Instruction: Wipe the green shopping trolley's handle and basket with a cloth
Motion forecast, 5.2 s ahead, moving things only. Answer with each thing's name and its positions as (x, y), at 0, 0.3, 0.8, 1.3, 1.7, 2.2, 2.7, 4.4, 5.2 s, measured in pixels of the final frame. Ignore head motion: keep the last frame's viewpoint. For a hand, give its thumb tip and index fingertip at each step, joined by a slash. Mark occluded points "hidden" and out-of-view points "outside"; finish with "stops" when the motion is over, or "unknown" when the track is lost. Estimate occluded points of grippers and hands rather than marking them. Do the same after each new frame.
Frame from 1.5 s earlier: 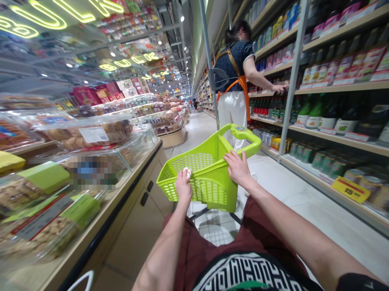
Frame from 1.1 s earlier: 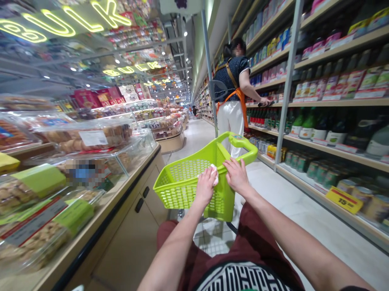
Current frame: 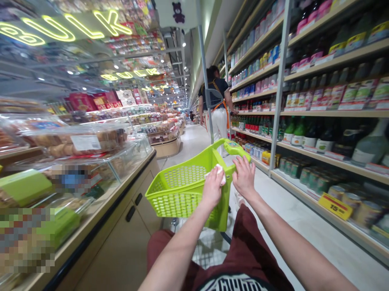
small white cloth: (219, 173) (198, 180) (203, 180) (203, 181) (163, 190) (184, 184) (193, 183) hidden (217, 170)
left hand: (217, 183)/(222, 172) (195, 188)/(201, 177) (198, 190)/(205, 180) (197, 189)/(203, 179) (165, 198)/(168, 187) (182, 194)/(186, 183) (191, 193)/(196, 183) unknown
right hand: (237, 172)/(233, 160) (240, 173)/(235, 161) (233, 177)/(228, 166) (234, 176)/(227, 166) (234, 172)/(228, 163) (237, 172)/(230, 163) (238, 170)/(232, 162) (238, 173)/(232, 163) (218, 178)/(214, 170)

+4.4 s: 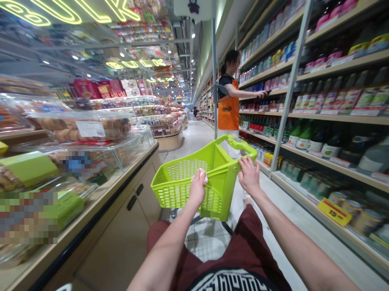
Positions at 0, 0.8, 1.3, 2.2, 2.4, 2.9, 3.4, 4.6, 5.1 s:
small white cloth: hidden (222, 167) (221, 172) (241, 151) (229, 177) (231, 169) (227, 163) (220, 161) (201, 182)
right hand: (243, 172)/(238, 161) (224, 175)/(221, 166) (228, 183)/(228, 169) (244, 168)/(238, 157) (234, 190)/(226, 182) (233, 183)/(226, 173) (230, 178)/(223, 169) (223, 177)/(216, 168) (208, 196)/(199, 189)

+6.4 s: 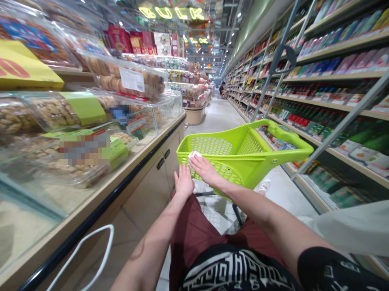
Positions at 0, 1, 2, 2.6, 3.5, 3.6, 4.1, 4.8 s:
small white cloth: (193, 157) (189, 170) (211, 164) (228, 160) (253, 170) (272, 156) (262, 179) (289, 145)
left hand: (190, 181)/(189, 167) (179, 183)/(178, 169) (201, 183)/(203, 168) (217, 183)/(220, 168) (231, 187)/(236, 171) (236, 186)/(241, 170) (246, 189)/(254, 173) (226, 175)/(227, 155)
right hand: (197, 170)/(190, 164) (189, 178)/(184, 173) (214, 175)/(206, 167) (232, 173)/(224, 165) (257, 185)/(250, 177) (274, 175)/(267, 166) (267, 192)/(258, 184) (288, 155)/(283, 144)

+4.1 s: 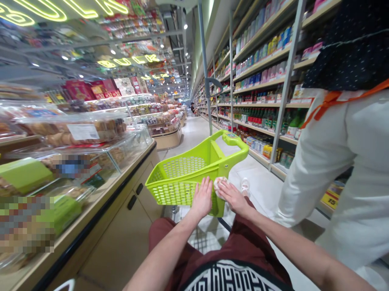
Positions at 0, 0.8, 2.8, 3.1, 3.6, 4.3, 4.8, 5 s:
green shopping trolley: (197, 171) (198, 174) (183, 177) (202, 170) (204, 169) (204, 167) stops
small white cloth: (219, 184) (229, 149) hidden (201, 166) (201, 166) (188, 177) (189, 177) (181, 184)
left hand: (209, 199)/(212, 181) (191, 191)/(188, 172) (173, 205)/(164, 187) (170, 204)/(165, 186) (167, 201)/(163, 187) (172, 202)/(168, 187) (177, 199)/(175, 189) (180, 200)/(178, 191)
right hand: (226, 195)/(217, 190) (231, 157)/(226, 150) unknown

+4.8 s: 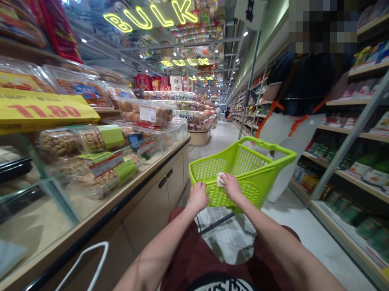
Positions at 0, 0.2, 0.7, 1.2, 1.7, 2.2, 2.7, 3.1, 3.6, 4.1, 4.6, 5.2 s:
small white cloth: (221, 179) (212, 184) (234, 180) (245, 179) (237, 195) (233, 197) (237, 197) (237, 195) (235, 192) (230, 191) (233, 188) (227, 189)
left hand: (206, 196)/(206, 186) (209, 199)/(208, 189) (211, 206)/(212, 190) (229, 216)/(229, 199) (217, 211)/(219, 192) (220, 211)/(217, 190) (219, 212)/(220, 193) (216, 207)/(218, 190) (218, 208)/(222, 192) (218, 210)/(221, 192) (228, 206)/(226, 190) (236, 192)/(233, 191)
right hand: (225, 183)/(220, 177) (216, 187)/(209, 182) (239, 185)/(232, 178) (250, 185)/(242, 178) (242, 203)/(234, 192) (239, 210)/(229, 194) (241, 205)/(236, 192) (245, 204)/(238, 193) (238, 201)/(232, 192) (236, 203)/(228, 191) (241, 198)/(236, 188) (233, 205)/(232, 190)

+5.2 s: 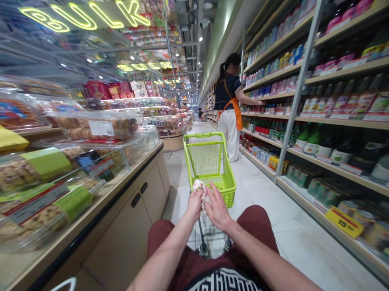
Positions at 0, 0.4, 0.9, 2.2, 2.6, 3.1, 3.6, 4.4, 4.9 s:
small white cloth: (199, 189) (202, 191) (229, 183) (210, 189) (201, 191) (200, 190) (205, 187) (198, 192) (194, 205)
left hand: (207, 189)/(205, 189) (213, 196)/(211, 194) (202, 206)/(201, 187) (189, 208)/(190, 191) (186, 208)/(189, 190) (192, 207)/(197, 191) (192, 208)/(195, 191) (187, 216)/(187, 197) (187, 225)/(187, 207)
right hand: (206, 203)/(203, 188) (210, 212)/(203, 195) (233, 190)/(228, 180) (217, 197)/(208, 188) (207, 197)/(199, 190) (206, 197)/(199, 190) (211, 197)/(204, 188) (200, 206)/(195, 199) (196, 216)/(191, 211)

